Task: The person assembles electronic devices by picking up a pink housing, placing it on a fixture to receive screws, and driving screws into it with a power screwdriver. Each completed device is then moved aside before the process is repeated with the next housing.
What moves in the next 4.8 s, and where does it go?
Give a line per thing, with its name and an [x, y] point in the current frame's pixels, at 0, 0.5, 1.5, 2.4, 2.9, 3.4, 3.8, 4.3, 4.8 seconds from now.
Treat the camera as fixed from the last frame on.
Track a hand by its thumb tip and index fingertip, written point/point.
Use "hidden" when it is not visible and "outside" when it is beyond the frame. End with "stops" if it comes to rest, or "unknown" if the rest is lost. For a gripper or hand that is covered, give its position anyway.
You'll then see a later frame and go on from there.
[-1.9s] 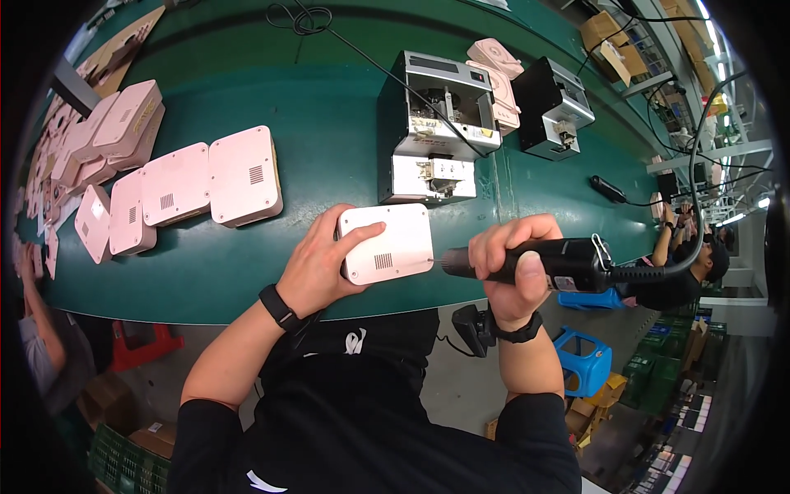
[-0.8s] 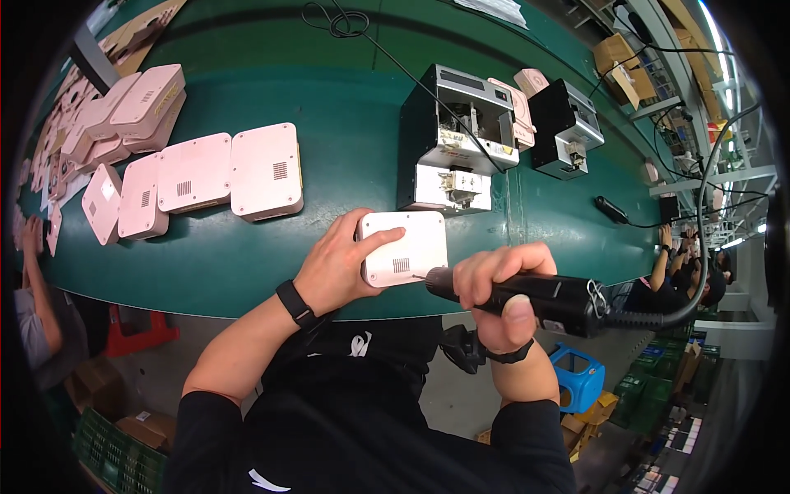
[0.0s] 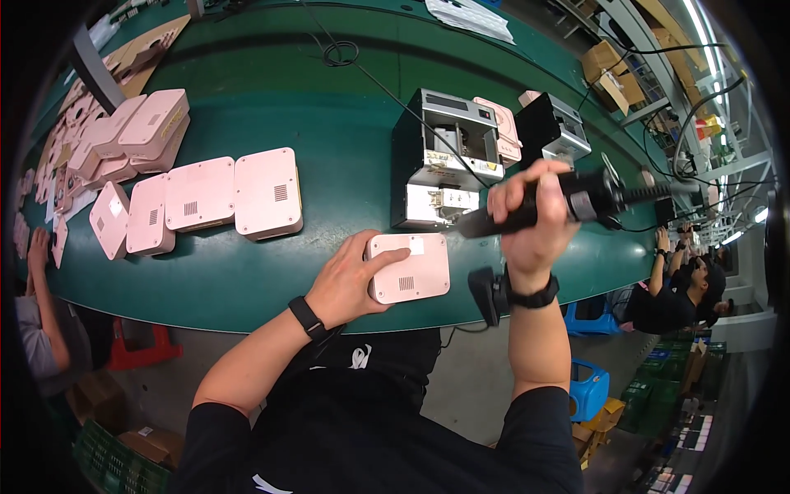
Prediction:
black power screwdriver: [543, 205] [481, 315] [562, 316] [570, 304] [573, 209] [548, 220] [545, 231] [534, 225] [560, 216]
pink plastic housing: [409, 267] [399, 267] [350, 269] [422, 64] stops
pink plastic housing: [268, 193] [268, 193] [268, 193] [274, 195] [376, 291] [408, 268] [408, 269] [409, 269] [420, 265]
left hand: [387, 300]/[405, 251] [392, 298]/[407, 251] [333, 308]/[303, 261] [308, 232]/[299, 182] [348, 318]/[366, 272] [396, 304]/[395, 251] [390, 304]/[395, 252] [387, 302]/[398, 253] [397, 296]/[411, 249]
right hand: [550, 180]/[532, 170] [451, 342]/[454, 288] [595, 319]/[567, 295] [587, 297]/[572, 282] [570, 184]/[555, 175] [551, 195]/[535, 189] [548, 213]/[535, 203] [530, 210]/[521, 203] [556, 191]/[543, 183]

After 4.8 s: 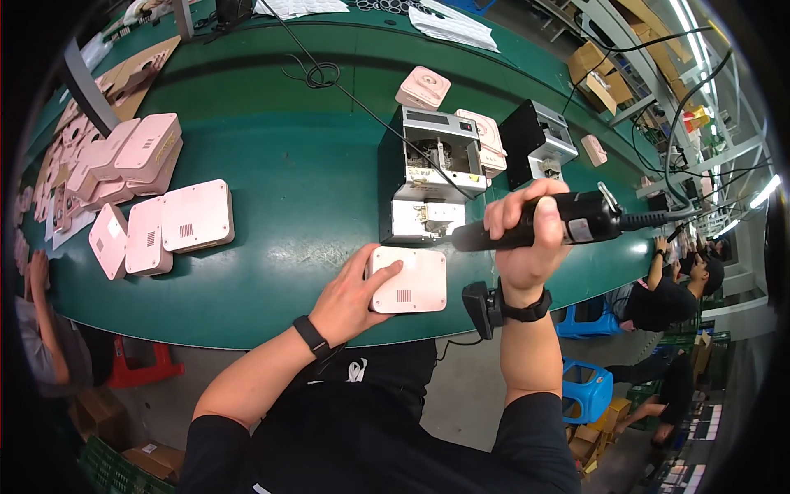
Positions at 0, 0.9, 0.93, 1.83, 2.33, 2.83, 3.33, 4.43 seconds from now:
black power screwdriver: [541, 224] [511, 222] [512, 222] [490, 225] [495, 217] [525, 216] [521, 278] [515, 289]
pink plastic housing: [409, 279] [415, 276] [416, 277] [426, 277] [424, 277] [390, 280] hidden [386, 279]
left hand: [389, 310]/[401, 264] [398, 309]/[409, 263] [398, 309]/[409, 262] [411, 307]/[421, 264] [404, 309]/[413, 265] [374, 312]/[373, 266] unknown
right hand: [535, 199]/[522, 193] [505, 202]/[495, 199] [504, 202]/[493, 200] [475, 209]/[469, 199] [483, 197]/[477, 190] [522, 191]/[511, 186] [518, 267]/[506, 255] [529, 279]/[506, 257]

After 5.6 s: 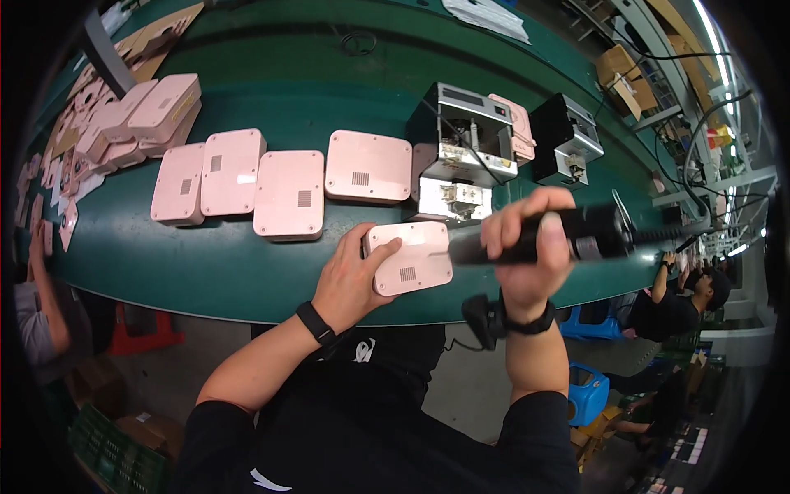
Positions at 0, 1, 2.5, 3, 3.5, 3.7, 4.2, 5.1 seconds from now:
black power screwdriver: [543, 237] [587, 336] [571, 227] [546, 260] [551, 244] [571, 208] [545, 221] [532, 221]
pink plastic housing: [410, 257] [394, 277] [381, 65] stops
pink plastic housing: [369, 167] [369, 167] [387, 266] [414, 281] [414, 280] [426, 272] stops
left hand: [391, 290]/[396, 241] [372, 304]/[371, 251] [349, 290]/[385, 236] [389, 316]/[411, 263] [389, 308]/[412, 259] [401, 300]/[425, 253] stops
right hand: [552, 222]/[531, 205] [623, 367]/[584, 314] [576, 204]/[564, 194] [549, 253]/[538, 234] [552, 225]/[543, 212] [571, 181]/[562, 169] [552, 202]/[534, 189] [530, 208]/[520, 198]

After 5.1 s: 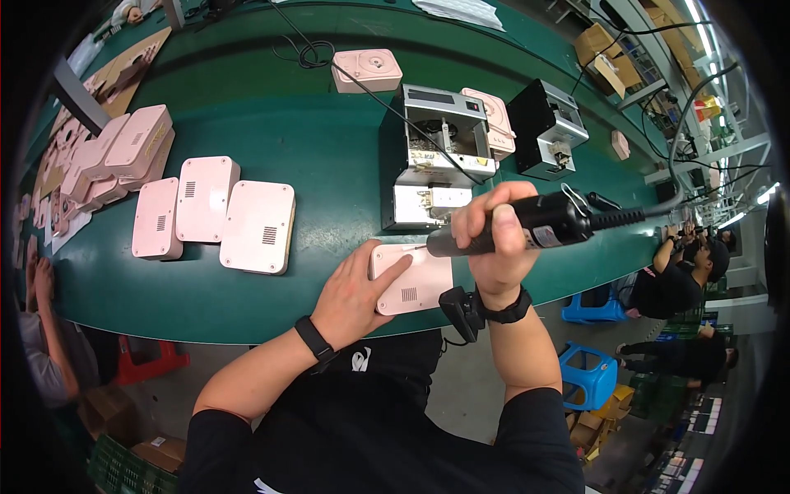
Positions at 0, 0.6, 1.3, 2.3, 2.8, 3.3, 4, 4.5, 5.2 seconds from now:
black power screwdriver: [512, 226] [536, 204] [598, 223] [531, 192] [499, 232] [500, 227] [552, 256] [546, 184] [538, 280]
pink plastic housing: [412, 277] [431, 272] [432, 274] [429, 273] [429, 273] [429, 271] [401, 262] stops
left hand: [395, 308]/[410, 259] [412, 302]/[430, 254] [409, 304]/[432, 255] [410, 302]/[430, 254] [413, 302]/[431, 258] [409, 301]/[428, 256] [381, 293]/[398, 242] stops
right hand: [509, 213]/[499, 203] [533, 174]/[520, 166] [662, 225]/[619, 181] [536, 160]/[521, 157] [490, 217]/[480, 199] [506, 211]/[492, 198] [555, 226]/[539, 219] [542, 152]/[529, 153] [540, 265]/[529, 252]

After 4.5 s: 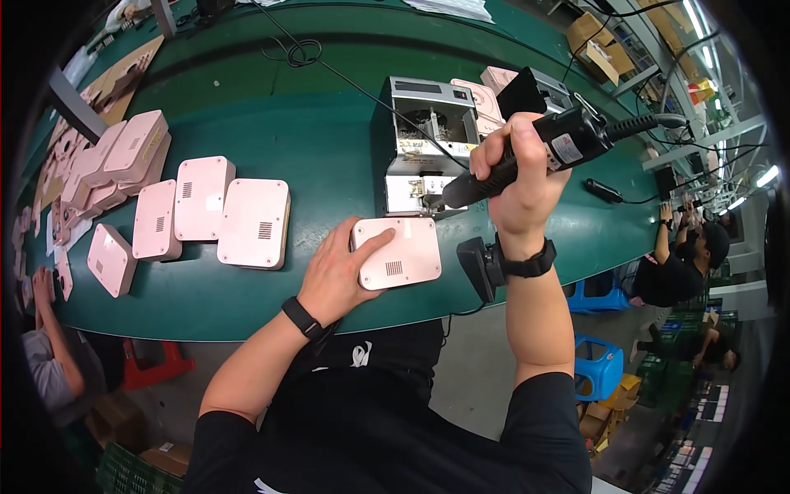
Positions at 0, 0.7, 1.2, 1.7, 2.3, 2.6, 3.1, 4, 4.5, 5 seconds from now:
black power screwdriver: [528, 158] [529, 257] [544, 198] [512, 265] [491, 275] [530, 179] [463, 291] [581, 315] [566, 298] [514, 239]
pink plastic housing: [397, 252] [392, 251] [393, 251] [384, 250] [385, 250] [386, 253] [380, 251] [324, 294] [436, 62] [436, 62]
pink plastic housing: [254, 222] [254, 222] [254, 222] [254, 222] [254, 222] [254, 222] [254, 222] [254, 222] [254, 222] [323, 264]
left hand: [378, 285]/[390, 232] [374, 283]/[389, 230] [375, 284]/[389, 231] [378, 282]/[388, 230] [378, 282]/[389, 231] [379, 285]/[390, 233] [383, 280]/[391, 229] [335, 293]/[343, 280] [329, 189]/[318, 168] [326, 306]/[344, 263]
right hand: [521, 127]/[509, 129] [529, 241]/[519, 230] [536, 169]/[526, 161] [513, 253]/[498, 231] [478, 270]/[473, 245] [533, 147]/[521, 141] [444, 304]/[441, 255] [646, 341]/[605, 291] [594, 303]/[565, 268] [512, 222]/[515, 210]

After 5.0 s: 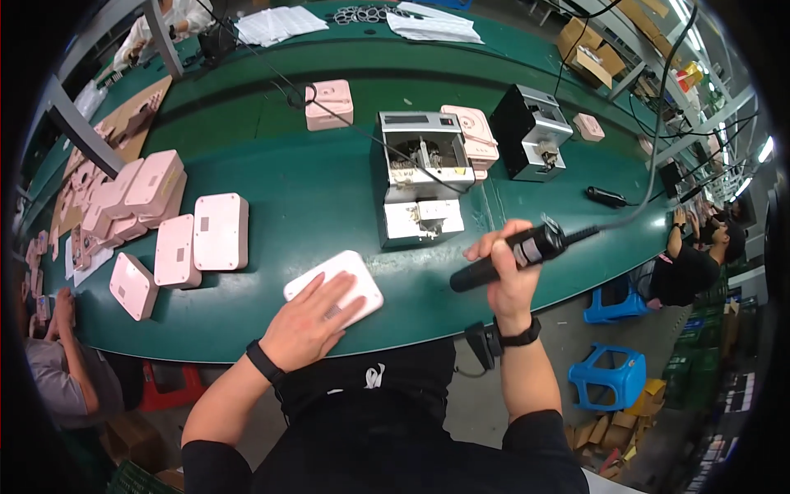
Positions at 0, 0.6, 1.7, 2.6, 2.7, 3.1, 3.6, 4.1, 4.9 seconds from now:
black power screwdriver: [509, 257] [503, 192] [510, 220] [509, 236] [506, 234] [509, 191] [485, 215] [488, 215] [467, 221]
pink plastic housing: [334, 290] [392, 291] [399, 290] [400, 291] [399, 289] [411, 286] [411, 286] [412, 286] [427, 283]
left hand: [339, 330]/[353, 289] [378, 325]/[389, 277] [387, 322]/[399, 276] [385, 325]/[398, 277] [385, 324]/[398, 277] [395, 320]/[409, 273] unknown
right hand: [503, 241]/[508, 229] [491, 159]/[483, 164] [513, 192]/[501, 190] [498, 217]/[492, 216] [492, 213]/[487, 213] [507, 160]/[500, 160] [479, 193]/[473, 193] [481, 190]/[474, 190] [453, 205]/[449, 196]

